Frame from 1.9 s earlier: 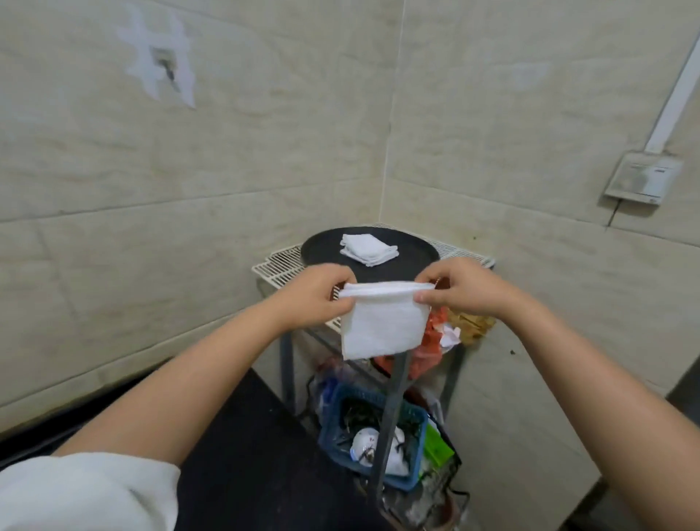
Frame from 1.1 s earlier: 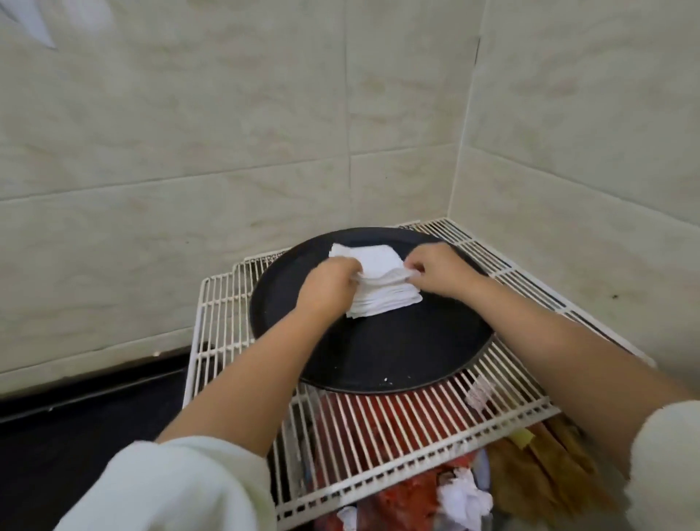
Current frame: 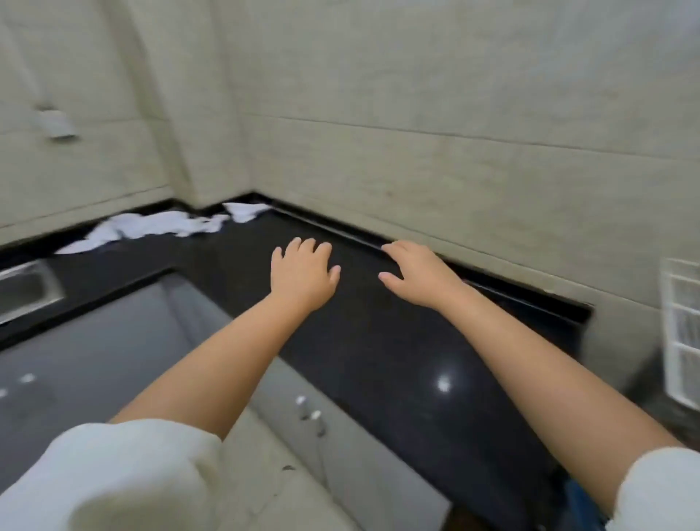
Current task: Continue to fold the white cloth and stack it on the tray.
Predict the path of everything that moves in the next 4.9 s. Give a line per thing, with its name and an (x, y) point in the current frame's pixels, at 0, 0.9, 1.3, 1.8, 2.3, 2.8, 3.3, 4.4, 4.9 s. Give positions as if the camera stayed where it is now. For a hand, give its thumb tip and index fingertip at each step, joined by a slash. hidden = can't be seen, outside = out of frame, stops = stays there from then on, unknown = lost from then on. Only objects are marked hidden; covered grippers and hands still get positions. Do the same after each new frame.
white cloth: (215, 222) (215, 222) (215, 222) (215, 222) (210, 223) (212, 233) (229, 217) (243, 275) (263, 234)
left hand: (336, 263)/(325, 245) (50, 235)/(37, 229) (89, 214)/(84, 210) (168, 218)/(168, 217) (193, 227)/(199, 229) (201, 235)/(194, 229) (213, 211)/(214, 210) (236, 251)/(238, 254) (240, 226)/(241, 226)
right hand: (379, 270)/(383, 244) (99, 224)/(114, 210) (135, 213)/(146, 206) (200, 215)/(206, 212) (212, 220)/(211, 223) (218, 227)/(222, 230) (230, 216)/(237, 219) (269, 268)/(274, 268) (275, 237)/(277, 239)

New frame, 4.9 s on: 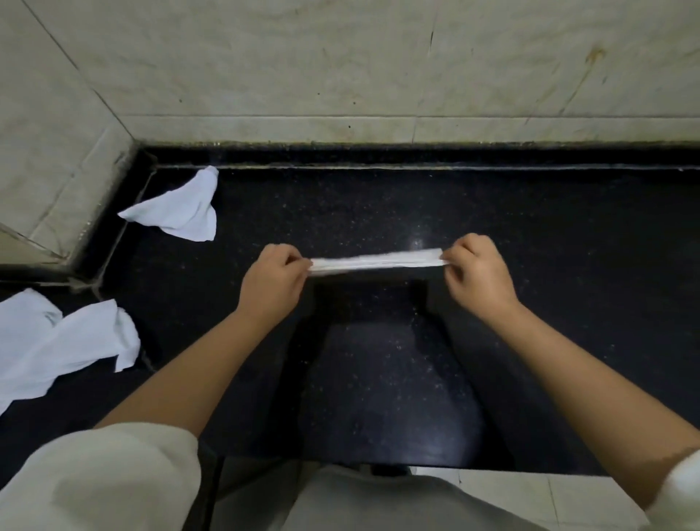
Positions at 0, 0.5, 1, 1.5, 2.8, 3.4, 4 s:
white cloth: (376, 262) (379, 302) (375, 302) (373, 304) (331, 302) (484, 335) outside
left hand: (303, 271)/(301, 269) (330, 302)/(326, 302) (340, 308)/(326, 277) (339, 306)/(326, 276) (302, 331)/(308, 313) (452, 317)/(461, 309) outside
right hand: (456, 263)/(448, 262) (447, 319)/(460, 314) (432, 324)/(438, 323) (436, 320)/(436, 324) (370, 361)/(354, 341) (518, 343)/(509, 328) outside

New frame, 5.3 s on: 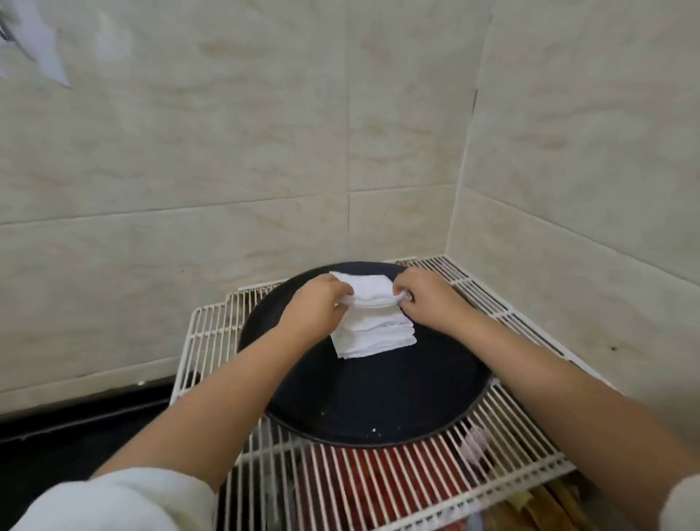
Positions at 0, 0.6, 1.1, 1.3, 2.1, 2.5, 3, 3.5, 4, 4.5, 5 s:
white cloth: (370, 289) (375, 300) (332, 423) hidden hidden hidden hidden hidden hidden hidden hidden
left hand: (342, 301)/(350, 288) (336, 332)/(331, 303) unknown
right hand: (407, 296)/(397, 296) (407, 319)/(406, 325) outside unknown

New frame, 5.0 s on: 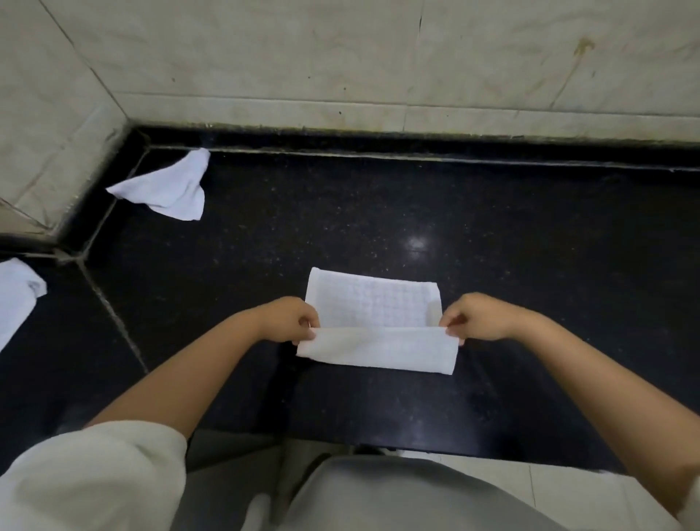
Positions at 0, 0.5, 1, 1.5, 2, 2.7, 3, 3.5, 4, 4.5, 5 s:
white cloth: (375, 321) (372, 308) (372, 308) (371, 281) (376, 292) (340, 278) (330, 281) (323, 274) (332, 281) (324, 280) (325, 281)
left hand: (313, 332)/(316, 335) (316, 263)/(316, 265) (316, 264)/(317, 269) (304, 297)/(309, 296) (328, 283)/(327, 259) (303, 273)/(296, 247) (246, 283)/(237, 261) (264, 284)/(261, 261) (255, 289)/(251, 266) (264, 291)/(260, 268) (320, 312)/(320, 291)
right hand: (450, 330)/(438, 334) (440, 283)/(434, 286) (443, 281)/(435, 285) (441, 336)/(432, 325) (434, 313)/(450, 317) (373, 270)/(377, 278) (308, 295)/(308, 297) (365, 255)/(359, 253) (315, 297)/(313, 292) (315, 309)/(311, 297) (359, 304)/(350, 298)

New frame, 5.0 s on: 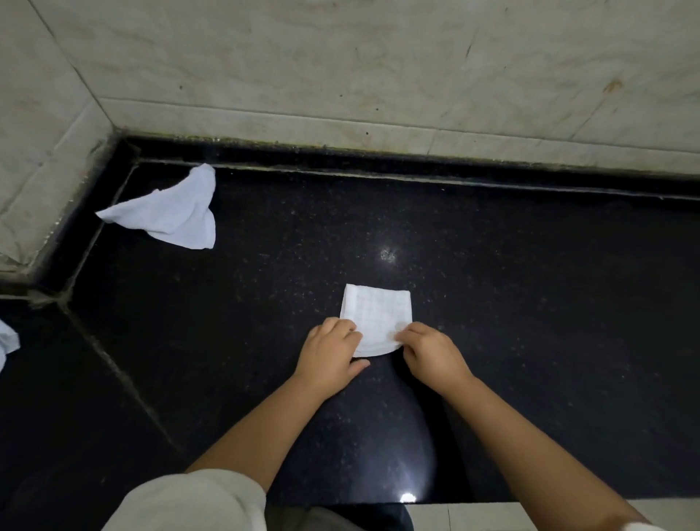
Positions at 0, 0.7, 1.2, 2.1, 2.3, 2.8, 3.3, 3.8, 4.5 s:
white cloth: (375, 319) outside outside outside outside outside outside hidden hidden
left hand: (367, 353)/(360, 327) outside outside outside outside outside outside outside unknown
right hand: (410, 342)/(396, 334) outside outside outside outside outside outside outside outside

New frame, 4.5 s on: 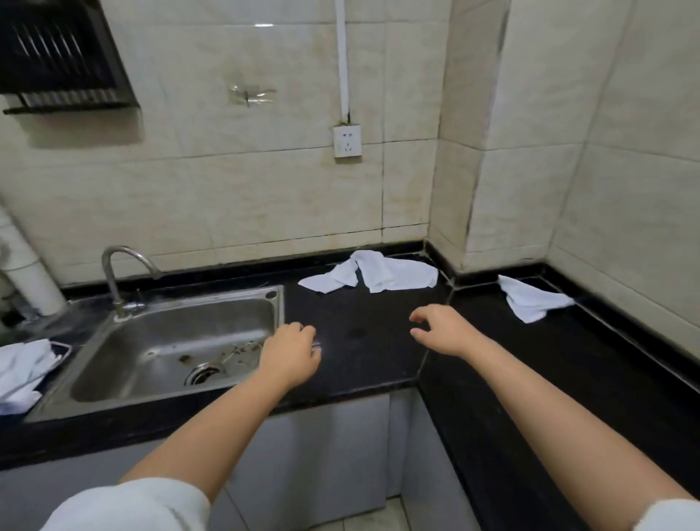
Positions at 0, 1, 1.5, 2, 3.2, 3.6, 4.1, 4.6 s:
white cloth: (330, 278) (328, 278) (352, 296) (438, 326) (609, 480) (618, 497) (670, 472) (660, 502)
left hand: (317, 345)/(310, 331) (299, 286)/(299, 284) (354, 301)/(357, 297) (458, 294)/(457, 305) (564, 422)/(556, 425) (598, 423)/(593, 430) (617, 403)/(617, 405) (592, 459)/(582, 451)
right hand: (411, 330)/(410, 316) (348, 281)/(349, 281) (368, 288)/(366, 293) (476, 314)/(474, 320) outside outside outside outside

